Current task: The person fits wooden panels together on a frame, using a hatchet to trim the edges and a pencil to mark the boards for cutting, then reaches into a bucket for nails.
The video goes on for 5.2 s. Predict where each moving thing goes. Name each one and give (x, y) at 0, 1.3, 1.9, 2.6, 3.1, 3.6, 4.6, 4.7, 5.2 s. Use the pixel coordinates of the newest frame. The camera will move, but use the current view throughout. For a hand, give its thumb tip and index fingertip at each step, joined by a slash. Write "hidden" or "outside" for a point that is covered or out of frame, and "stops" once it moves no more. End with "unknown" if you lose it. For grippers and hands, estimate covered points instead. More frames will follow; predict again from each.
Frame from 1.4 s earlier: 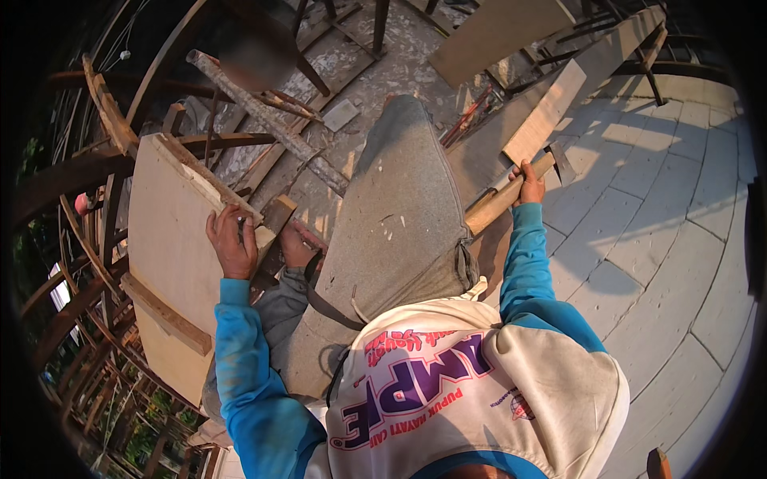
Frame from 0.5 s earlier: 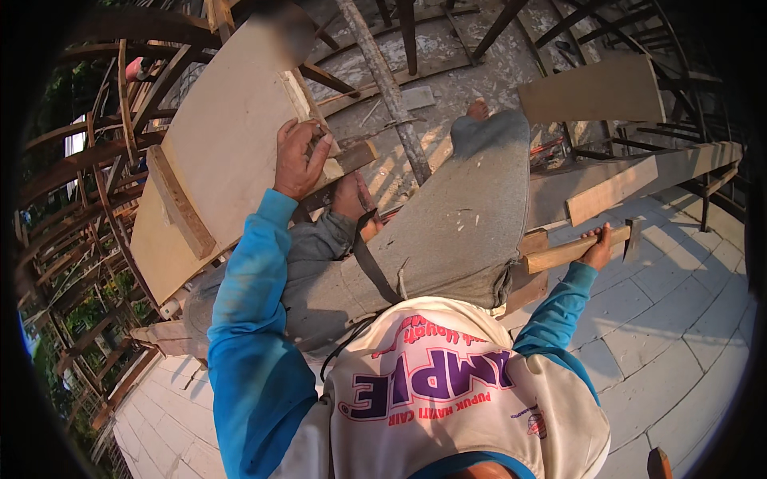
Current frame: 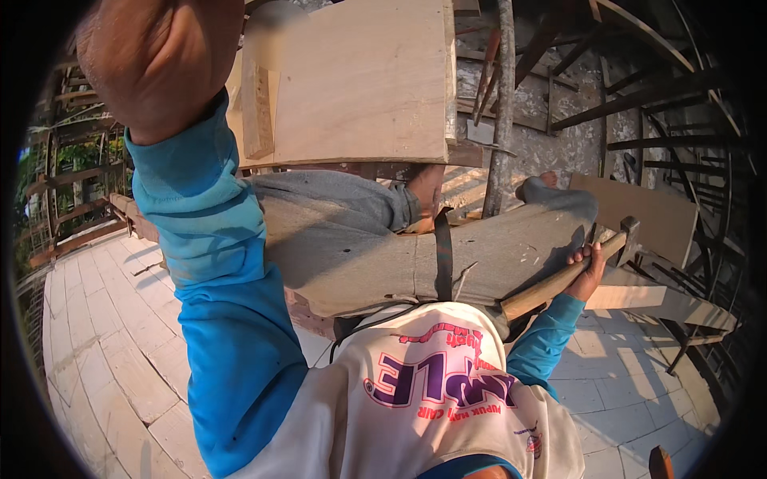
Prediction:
hatchet with wooden handle: (581, 268) (572, 262) (570, 264) (577, 260) (580, 264) (572, 264) (568, 256) stops
short thick wooden plank: (256, 96) (256, 96) (256, 96) (256, 96) (256, 96) (256, 96) (397, 21) (441, 32) (490, 73)
right hand: (601, 246)/(597, 248) (590, 232)/(585, 233) (590, 235)/(585, 235) (594, 235)/(590, 237) (600, 236)/(594, 236) (595, 230)/(588, 228) (588, 231)/(581, 229) stops

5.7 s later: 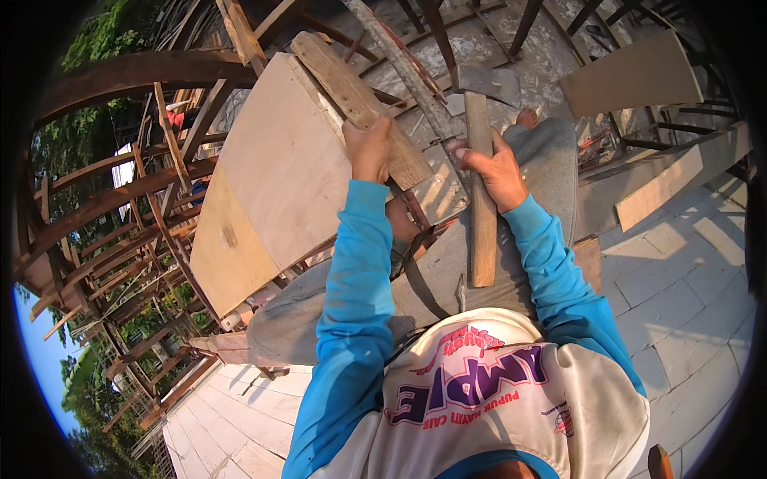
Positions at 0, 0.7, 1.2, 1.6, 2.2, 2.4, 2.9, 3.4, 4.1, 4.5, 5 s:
hatchet with wooden handle: (482, 171) (435, 182) (451, 168) (421, 137) (432, 129) (429, 128) (420, 131) (428, 122) (454, 110) (457, 113) (454, 117)
left hand: (388, 117)/(366, 112) (374, 125)/(334, 110) (376, 124)/(337, 111) (372, 128)/(333, 116) (369, 134)/(330, 117) (364, 135)/(325, 118) (359, 135)/(321, 116) (358, 134)/(319, 117) (370, 136)/(326, 116) (377, 133)/(332, 112) (377, 132)/(333, 114)
right hand: (466, 152)/(468, 137) (419, 184)/(414, 163) (428, 147)/(432, 143) (392, 126)/(396, 120) (410, 107)/(416, 105) (410, 104)/(416, 103) (404, 102)/(410, 103) (415, 84)/(419, 87) (433, 80)/(434, 85) (433, 86)/(434, 91) (433, 90)/(433, 94)

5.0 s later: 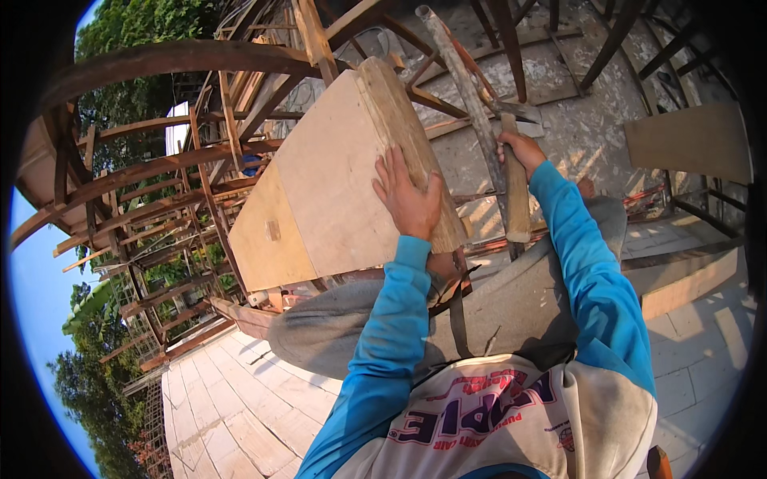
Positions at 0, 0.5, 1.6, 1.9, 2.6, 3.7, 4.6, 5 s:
hatchet with wooden handle: (514, 168) (514, 166) (515, 163) (515, 161) (521, 155) (539, 139) (533, 138) (513, 148)
short thick wooden plank: (411, 150) (429, 156) (440, 164) (440, 165) (437, 167) (446, 180) (384, 150) (386, 152)
left hand: (436, 175)/(396, 147) (451, 185)/(422, 147) (452, 184)/(437, 147) (452, 184)/(437, 147) (448, 182)/(435, 148) (450, 180)/(452, 166) (383, 146)/(352, 123) (376, 140)/(349, 123)
right hand: (499, 136)/(499, 138) (499, 133)/(498, 135) (503, 127)/(501, 131) (504, 126)/(501, 129) (513, 116)/(510, 122) (547, 101)/(542, 103) (544, 101)/(540, 104) (519, 108)/(516, 112)

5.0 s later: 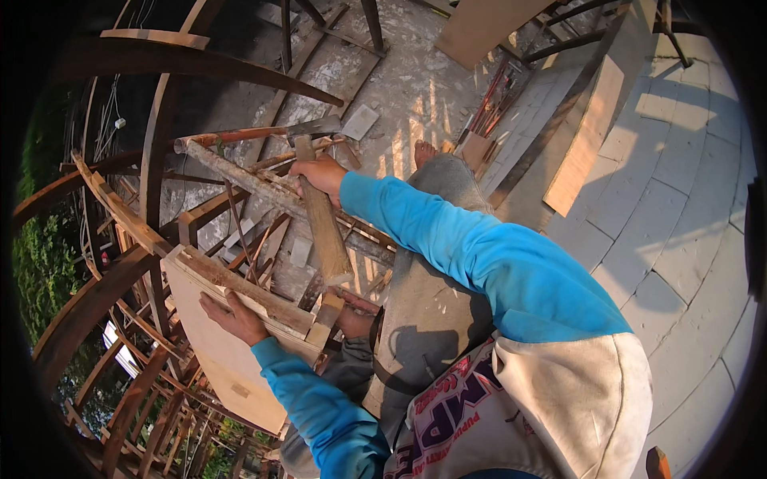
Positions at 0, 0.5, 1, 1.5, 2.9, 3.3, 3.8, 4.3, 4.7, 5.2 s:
hatchet with wooden handle: (319, 201) (314, 204) (310, 207) (314, 207) (214, 384) (148, 391) (227, 348) (237, 353) (242, 361) (247, 369)
left hand: (228, 292)/(204, 293) (221, 305)/(202, 299) (221, 309)/(201, 301) (222, 307)/(202, 299) (145, 369)/(156, 359) (153, 377)/(154, 378) (236, 344)/(234, 343) (243, 351)/(235, 347) (244, 355)/(235, 354) (246, 359)/(236, 358)
right hand: (293, 166)/(297, 170) (284, 181)/(293, 180) (282, 184)/(292, 184) (287, 179)/(296, 178) (321, 199)/(326, 176) (382, 111)/(387, 106) (447, 147)/(449, 145) (470, 161)/(472, 157) (482, 169)/(484, 164) (487, 168)/(490, 162)

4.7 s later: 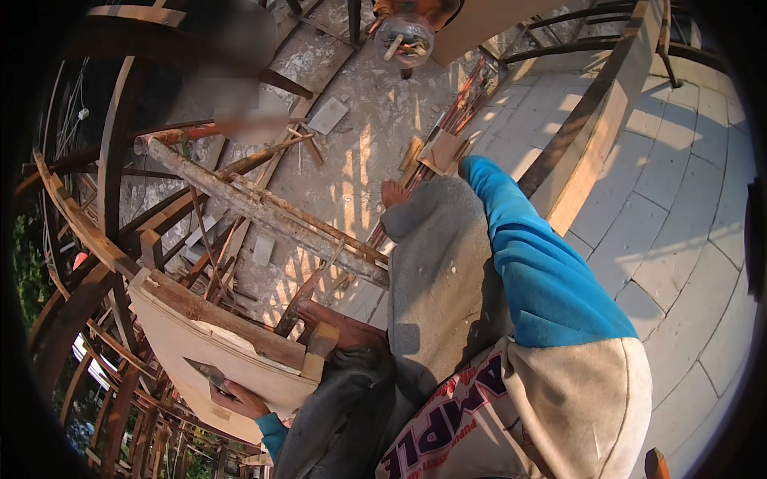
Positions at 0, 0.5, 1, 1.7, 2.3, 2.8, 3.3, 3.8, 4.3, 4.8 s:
hatchet with wooden handle: (222, 386) (226, 391) (228, 394) (233, 397) (234, 389) (232, 383) stops
clear plastic tool bucket: (404, 42) (404, 42) (383, 98) (367, 128) (350, 143) (278, 210) (244, 415) outside outside outside
hammer with brown wooden handle: hidden hidden (420, 133) (418, 164) (394, 152) (353, 162) (321, 361) outside outside (388, 443)
left hand: (225, 382)/(214, 380) (228, 386)/(216, 385) (232, 392)/(221, 389) (240, 394)/(227, 393) (240, 388)/(225, 386) (243, 378)/(225, 381) (259, 396)/(243, 399) (274, 453)/(254, 433) (358, 460)/(347, 450) (388, 429)/(374, 419)
right hand: (464, 174)/(465, 168) (470, 173)/(472, 166) (428, 122)/(437, 92) (414, 140)/(414, 113) (396, 131)/(403, 97) (333, 101)/(342, 48) unknown

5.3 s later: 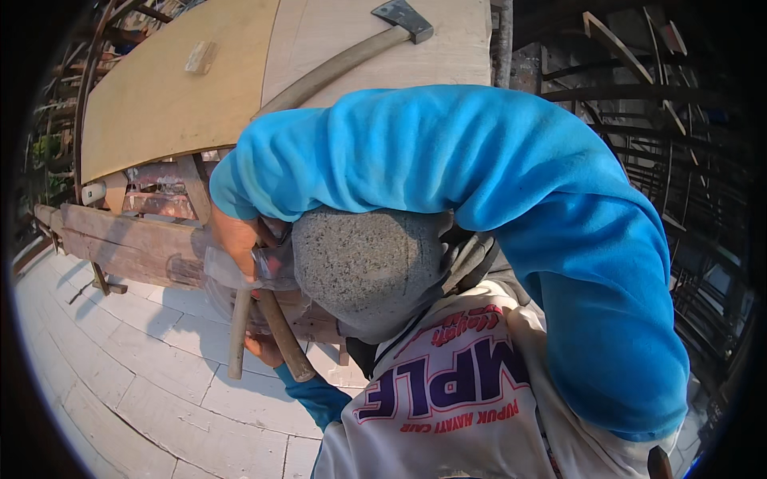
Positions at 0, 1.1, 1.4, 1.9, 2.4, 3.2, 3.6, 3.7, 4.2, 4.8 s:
clear plastic tool bucket: (254, 273) (368, 121) (311, 158) (257, 250) (220, 259) (234, 292) stops
hammer with brown wooden handle: (282, 329) (243, 194) (239, 210) (221, 327) (156, 321) (158, 300) (169, 304) (170, 304) (134, 348) (91, 344)
left hand: (241, 328)/(240, 304) (226, 226)/(208, 227) (236, 245)/(228, 223) (198, 303)/(196, 290) (185, 276)/(188, 267) (174, 361)/(170, 356) (134, 319)/(141, 323) (123, 315)/(132, 312) (65, 388)/(74, 384) unknown
right hand: (232, 263)/(235, 232) (270, 238)/(241, 249) (308, 240)/(272, 246) (412, 147)/(380, 143) (573, 167)/(561, 158) (547, 153)/(544, 151) (547, 143)/(543, 143) (545, 143)/(541, 139) (550, 150)/(549, 145) (567, 150)/(564, 146)

